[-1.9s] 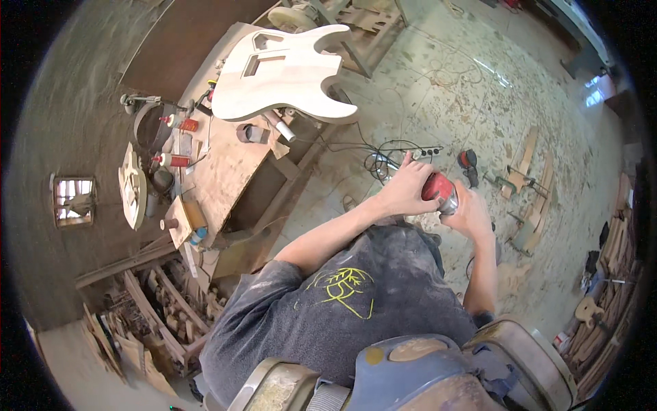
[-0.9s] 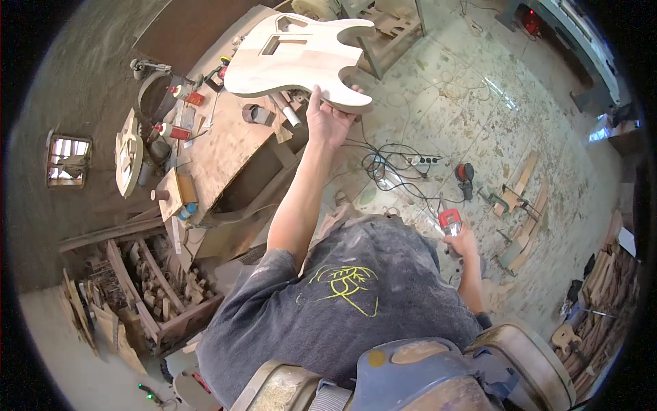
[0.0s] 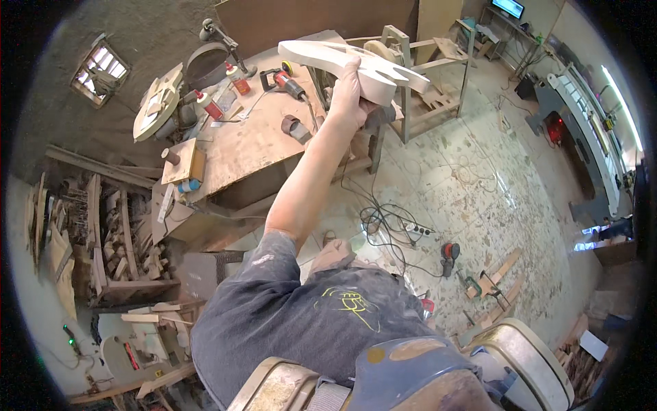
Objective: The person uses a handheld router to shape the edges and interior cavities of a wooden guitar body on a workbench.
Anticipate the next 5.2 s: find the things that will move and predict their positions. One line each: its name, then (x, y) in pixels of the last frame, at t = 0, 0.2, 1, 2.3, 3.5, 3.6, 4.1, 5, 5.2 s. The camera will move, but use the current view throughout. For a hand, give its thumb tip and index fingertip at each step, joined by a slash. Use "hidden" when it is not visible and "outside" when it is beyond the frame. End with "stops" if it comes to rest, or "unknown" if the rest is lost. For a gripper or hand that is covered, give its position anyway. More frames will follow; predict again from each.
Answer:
red and silver handheld router: (427, 308) (428, 304) (413, 311) (402, 316) (397, 324) (396, 326) (396, 333) (432, 334) (427, 338)
pale pinkish guitar body with rear cavities: (349, 64) (350, 60) (327, 71) (337, 99) (339, 102) (339, 102) (309, 74) (445, 118) (477, 142)
left hand: (354, 58)/(365, 61) (354, 41)/(366, 50) (305, 81)/(318, 85) (331, 142)/(337, 149) (319, 108)/(338, 113) (317, 108)/(338, 112) (312, 99)/(316, 94) (452, 153)/(445, 142) (479, 169)/(477, 161)
right hand: (417, 316)/(426, 314) (417, 312)/(425, 310) (401, 318)/(407, 317) (393, 318)/(405, 320) (387, 331)/(398, 334) (386, 332)/(398, 335) (384, 336)/(393, 339) (421, 338)/(426, 337) (416, 343)/(421, 343)

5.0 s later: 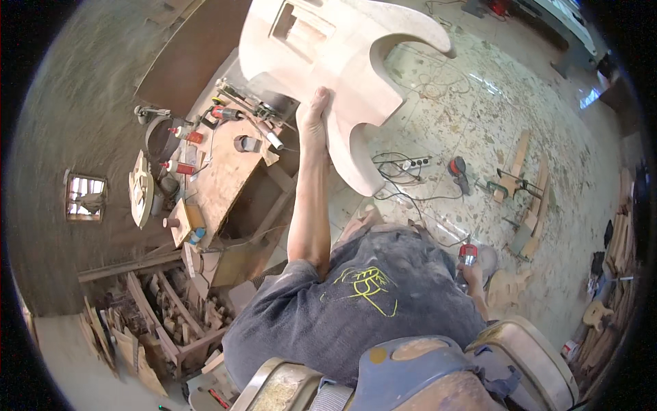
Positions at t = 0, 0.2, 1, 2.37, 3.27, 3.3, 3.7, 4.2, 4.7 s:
red and silver handheld router: (467, 257) (466, 264) (433, 277) (410, 191) (408, 184) stops
pale pinkish guitar body with rear cavities: (328, 60) (374, 57) (412, 160) (372, 190) (436, 246) (440, 252) (477, 340) (504, 367) (525, 363)
left hand: (324, 87)/(329, 80) (358, 80)/(371, 74) (368, 165)/(376, 177) (361, 220)/(355, 228) (408, 225)/(403, 232) (414, 226)/(408, 232) (396, 220)/(388, 217) (464, 206)/(459, 205) (447, 225)/(439, 225)
right hand: (458, 266)/(466, 263) (459, 273)/(464, 271) (418, 285)/(433, 286) (409, 198)/(408, 190) (409, 267)/(414, 262) (413, 271)/(415, 266) (435, 317)/(441, 313) (476, 354)/(473, 346) (500, 353)/(497, 347)

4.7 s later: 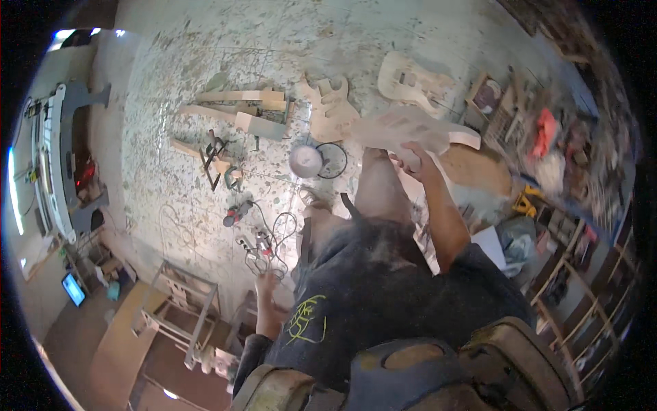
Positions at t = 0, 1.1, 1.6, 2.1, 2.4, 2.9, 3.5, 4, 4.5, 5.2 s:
pale pinkish guitar body with rear cavities: (409, 132) (426, 77) (418, 68) (414, 79) (413, 79) (390, 78) stops
tan guitar body with plain back: (330, 110) (330, 110) (330, 110) (330, 110) (330, 110) (330, 114) (332, 114) (335, 130) (351, 123) (398, 93)
left hand: (269, 267)/(271, 271) (318, 300)/(316, 305) (311, 282)/(309, 290) (330, 293)/(330, 301) (325, 295)/(325, 302) (364, 322)/(366, 324) (379, 300)/(382, 303) (356, 164)/(328, 150) (407, 150)/(386, 125) (410, 150)/(375, 121)
right hand: (406, 142)/(400, 142) (438, 119)/(436, 124) (436, 111)/(435, 112) (433, 116)/(440, 112) (437, 113)/(444, 108) (348, 113)/(341, 103) (343, 109)/(336, 101) (357, 129)/(353, 126) (377, 143)/(375, 138) (395, 118)/(396, 115)

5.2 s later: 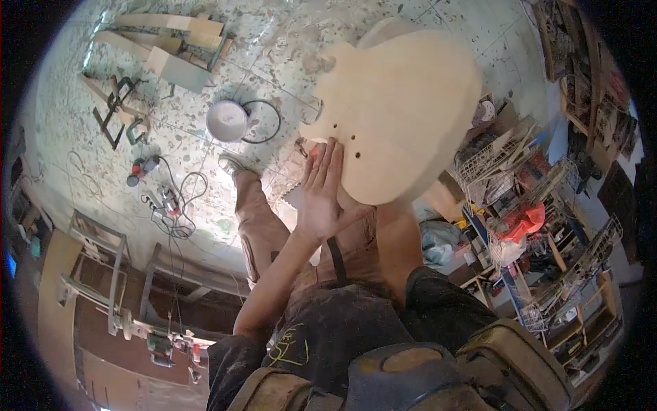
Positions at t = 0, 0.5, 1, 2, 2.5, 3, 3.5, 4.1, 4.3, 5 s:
tan guitar body with plain back: (395, 115) (371, 72) (404, 65) (410, 67) (414, 62) hidden hidden hidden hidden hidden
left hand: (373, 203)/(339, 143) (282, 153)/(268, 143) (217, 229)/(209, 226) (223, 208)/(208, 202) (228, 185)/(207, 179) (178, 102)/(169, 100) (165, 74)/(166, 84) (140, 7)/(148, 19) outside unknown
right hand: (366, 129)/(368, 123) (387, 91)/(399, 95) (409, 76)/(421, 82) (405, 84)/(416, 84) (401, 132)/(403, 131) outside outside unknown

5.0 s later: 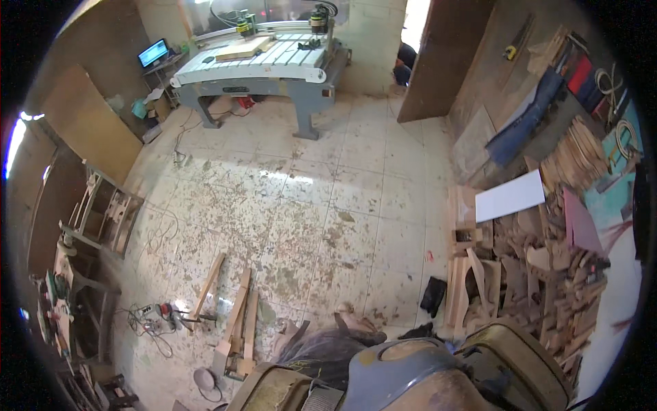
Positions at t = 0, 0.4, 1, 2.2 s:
left hand: (283, 350)/(284, 347) (292, 349)/(293, 345) (272, 344)/(276, 340) (305, 349)/(305, 342)
right hand: (391, 331)/(392, 331) (394, 301)/(395, 302) (373, 314)/(376, 314) (380, 258)/(380, 258)

